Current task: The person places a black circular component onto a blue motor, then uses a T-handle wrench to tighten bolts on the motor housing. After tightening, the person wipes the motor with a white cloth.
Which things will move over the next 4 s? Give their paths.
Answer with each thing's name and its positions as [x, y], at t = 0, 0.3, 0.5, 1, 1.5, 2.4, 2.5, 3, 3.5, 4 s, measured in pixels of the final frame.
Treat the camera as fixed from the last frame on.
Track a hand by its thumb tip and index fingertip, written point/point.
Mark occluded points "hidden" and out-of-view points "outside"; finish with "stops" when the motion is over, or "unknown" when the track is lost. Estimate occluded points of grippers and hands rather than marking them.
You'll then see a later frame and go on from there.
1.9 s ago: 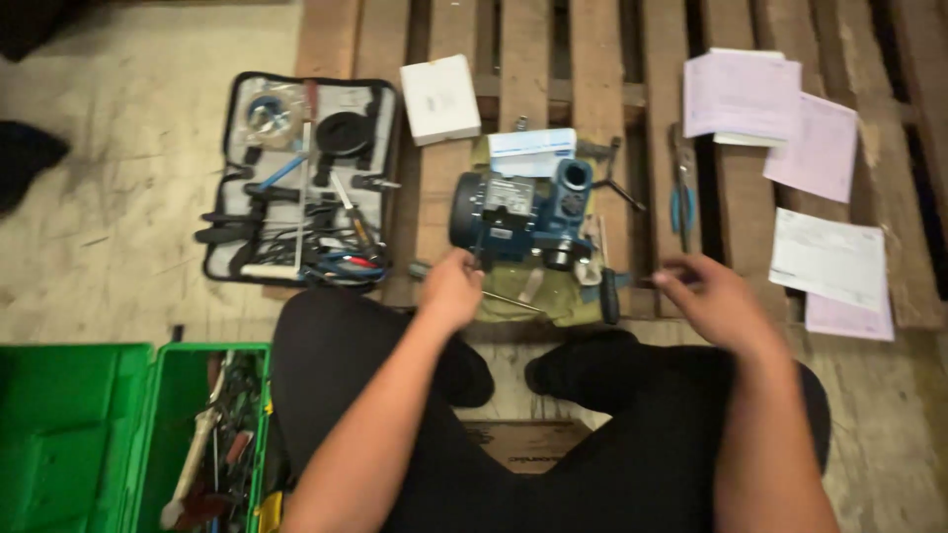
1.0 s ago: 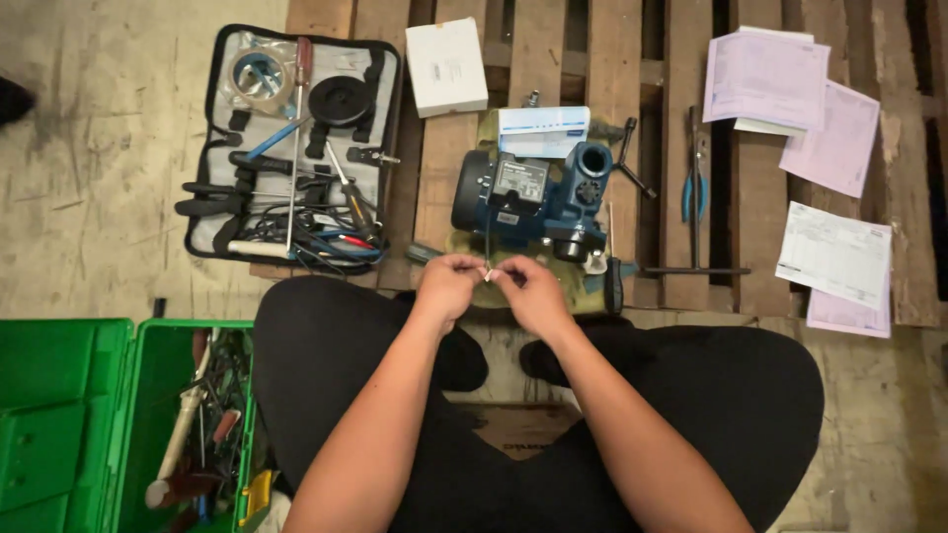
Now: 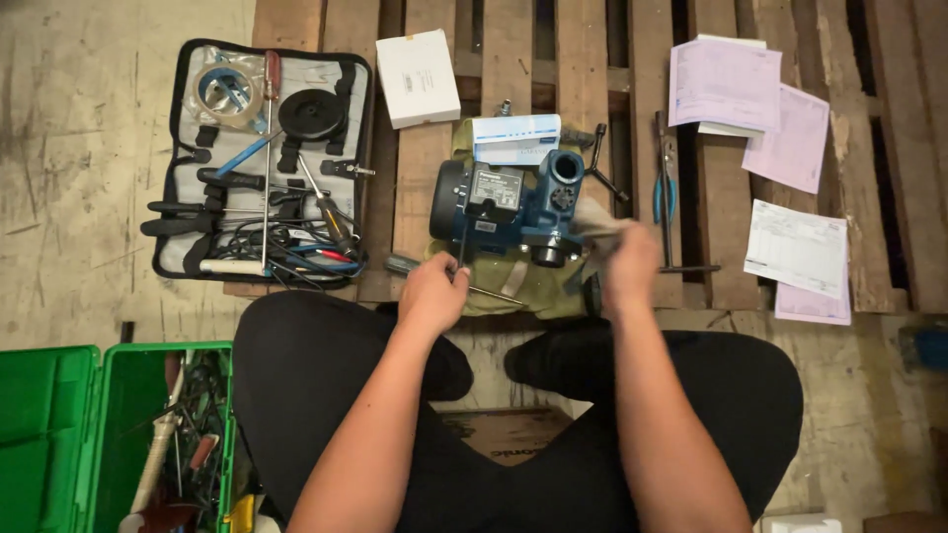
blue motor pump: [507, 207] [507, 207] [507, 207] [504, 205] [507, 205] [502, 201] [490, 202] [486, 193] [479, 186] [477, 183]
white cloth: [597, 225] [572, 211] [569, 215] [581, 221] [523, 163] [557, 207] [544, 202] [513, 203] [496, 192] [499, 191]
left hand: [469, 275]/[460, 276] [471, 274]/[450, 265] [470, 274]/[449, 263] [484, 252]/[464, 223] [586, 246]/[536, 209] [470, 146]/[473, 162] [452, 142]/[448, 159] [458, 158]/[449, 180] [445, 148]/[442, 170] [442, 150]/[439, 168]
right hand: [623, 227]/[603, 227] [551, 238]/[558, 218] [561, 242]/[560, 218] [576, 231]/[571, 230] [564, 164]/[554, 181] [474, 244]/[518, 206] [454, 241]/[496, 196] [493, 264]/[480, 230] [460, 247]/[462, 226] [475, 252]/[469, 223]

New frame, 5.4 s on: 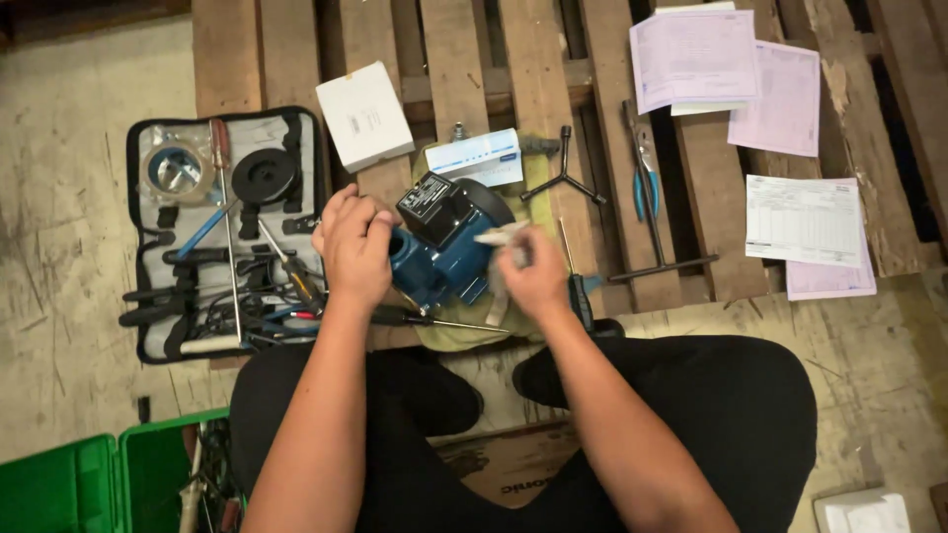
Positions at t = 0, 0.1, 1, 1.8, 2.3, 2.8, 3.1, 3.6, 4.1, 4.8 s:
white cloth: [504, 238] [522, 229] [500, 208] [483, 199] [481, 205] [473, 276] [475, 273] [471, 296] [464, 293] [466, 234]
left hand: [388, 215]/[394, 228] [388, 217]/[394, 231] [386, 222]/[396, 234] [391, 227]/[401, 236] [382, 219]/[396, 228] [380, 218]/[397, 230] [380, 228]/[383, 239] [385, 226]/[383, 248] [407, 225]/[397, 244] [422, 267]/[412, 270]
right hand: [502, 253]/[512, 243] [527, 235]/[533, 226] [488, 239]/[478, 210] [486, 215]/[482, 208] [487, 210]/[484, 193] [455, 313]/[470, 292] [453, 309]/[475, 295] [465, 319]/[468, 304] [460, 306]/[461, 291] [474, 244]/[469, 225]

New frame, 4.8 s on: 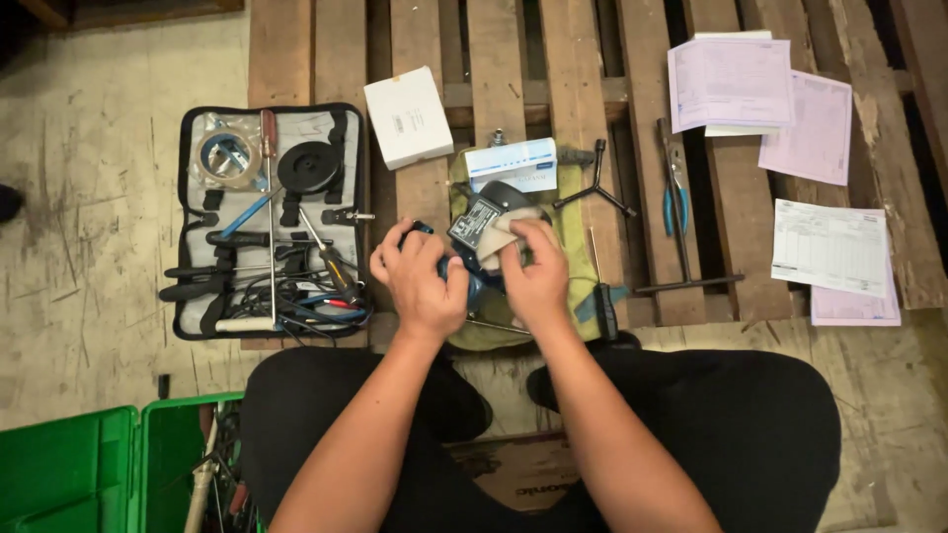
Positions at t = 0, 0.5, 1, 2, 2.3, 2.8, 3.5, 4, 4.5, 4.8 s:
blue motor pump: [472, 241] [467, 240] [466, 239] [503, 241] [515, 235] [509, 246] [498, 251] [501, 253] [494, 246] [505, 249]
white cloth: [504, 234] [495, 215] [502, 213] [544, 210] [545, 208] [565, 215] [559, 197] [540, 198] [573, 243] [553, 205]
left hand: [460, 262]/[450, 265] [494, 280]/[481, 266] [495, 282]/[479, 268] [487, 287]/[476, 274] [501, 264]/[488, 264] [485, 270]/[478, 268] [473, 275]/[470, 277] [461, 280]/[462, 283] [458, 270]/[461, 273] [481, 272]/[483, 277]
right hand: [510, 244]/[507, 226] [506, 231]/[502, 215] [516, 232]/[503, 209] [549, 223]/[534, 197] [545, 216]/[532, 202] [565, 229]/[559, 232] [563, 227]/[557, 216] [553, 212]/[539, 207] [572, 225]/[566, 246] [565, 227]/[566, 186]

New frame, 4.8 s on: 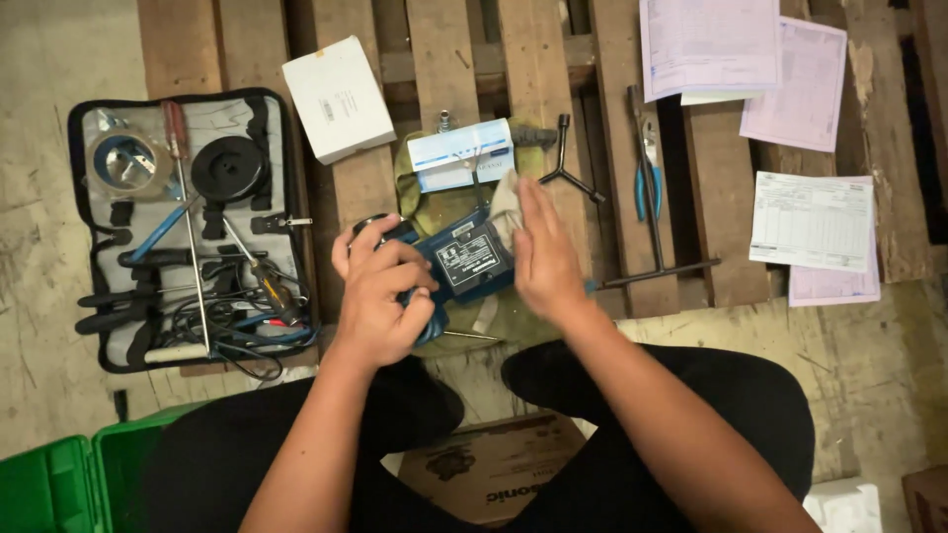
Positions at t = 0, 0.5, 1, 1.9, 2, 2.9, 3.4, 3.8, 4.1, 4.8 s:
blue motor pump: [453, 265] [455, 265] [441, 270] [459, 258] [466, 255] [458, 256] [465, 254] [459, 260] [461, 261] [471, 256]
white cloth: [507, 207] [497, 191] [502, 196] [489, 193] [502, 185] [480, 195] [541, 149] [487, 250] [486, 232] [528, 249]
left hand: [427, 294]/[430, 299] [420, 300]/[425, 303] [408, 307]/[415, 305] [436, 291]/[440, 292] [451, 287]/[453, 287] [443, 291]/[443, 291] [446, 287]/[446, 288] [451, 280]/[449, 282] stops
right hand: [521, 233]/[521, 184] [496, 189]/[489, 182] [495, 197]/[487, 192] [507, 189]/[503, 186] [505, 170]/[512, 178] [472, 211]/[478, 200] [555, 122]/[551, 144] [486, 317]/[479, 255] [491, 313]/[480, 254] [566, 231]/[568, 208]

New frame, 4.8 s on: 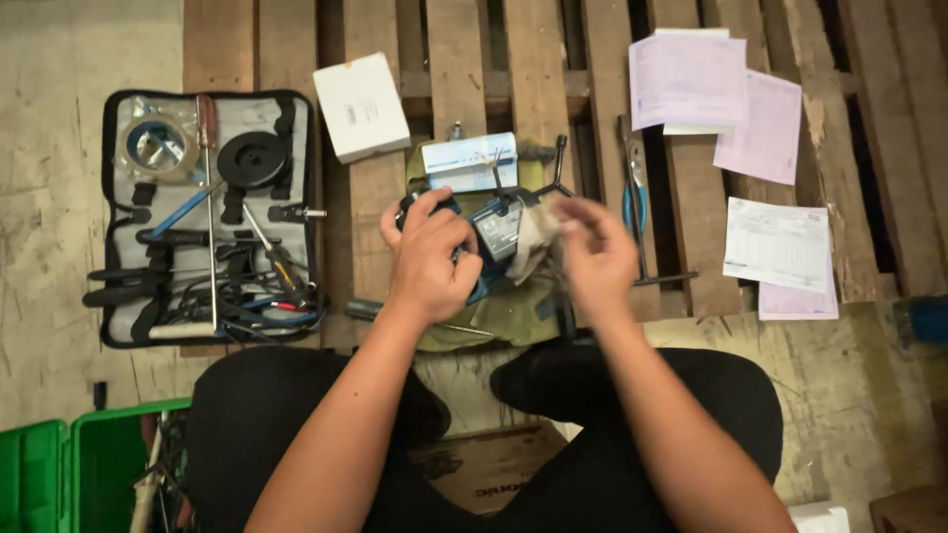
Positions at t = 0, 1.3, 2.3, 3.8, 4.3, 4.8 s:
white cloth: [533, 237] [505, 225] [519, 232] [498, 281] [503, 272] [509, 284]
right hand: [568, 222]/[570, 201] [491, 257]/[473, 242] [537, 254]/[512, 250] [513, 269]/[517, 266] [509, 274]/[507, 275] [522, 278]/[526, 271]

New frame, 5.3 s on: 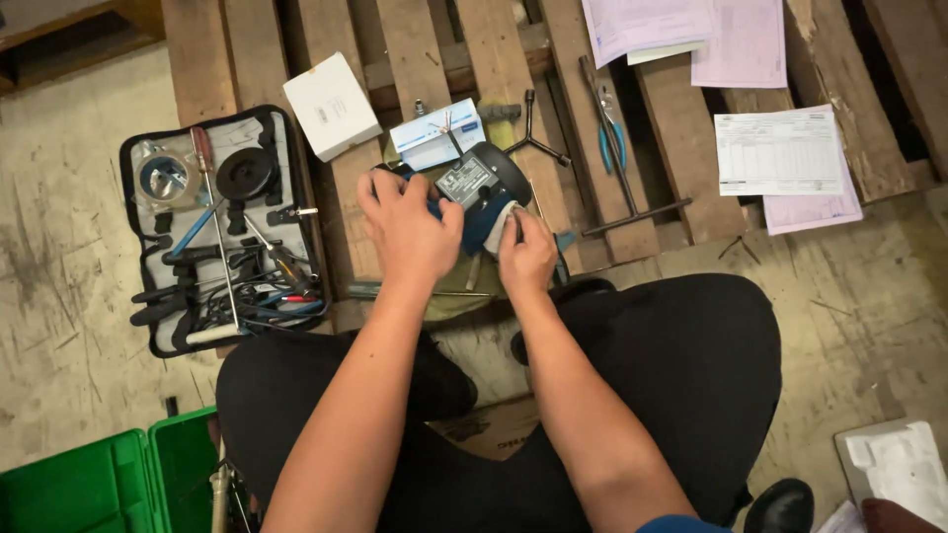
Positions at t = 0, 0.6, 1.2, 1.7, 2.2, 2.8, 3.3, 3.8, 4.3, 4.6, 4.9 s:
blue motor pump: [458, 200] [460, 199] [462, 197] [463, 196] [462, 195] [463, 196] [462, 196] [461, 197] [447, 196] [454, 196] [443, 175]
white cloth: [501, 227] [503, 233] [483, 251] [484, 234] [487, 224] [496, 219] [498, 215] [477, 247] [528, 177] hidden hidden
left hand: [447, 209]/[429, 207] [445, 212]/[426, 210] [447, 208]/[428, 210] [449, 207]/[430, 208] [448, 206]/[430, 207] [451, 206]/[432, 207] [453, 207]/[434, 206] [450, 208]/[432, 207] [458, 276]/[361, 193] [474, 261]/[358, 190] [470, 219]/[351, 145]
right hand: [511, 216]/[514, 209] [516, 224]/[521, 216] [488, 244]/[495, 238] [481, 230]/[487, 227] [487, 219]/[489, 216] [495, 209]/[499, 206] [497, 219]/[500, 213] [479, 240]/[486, 236] [540, 173]/[528, 157] [500, 221]/[506, 165] [504, 176]/[503, 151]

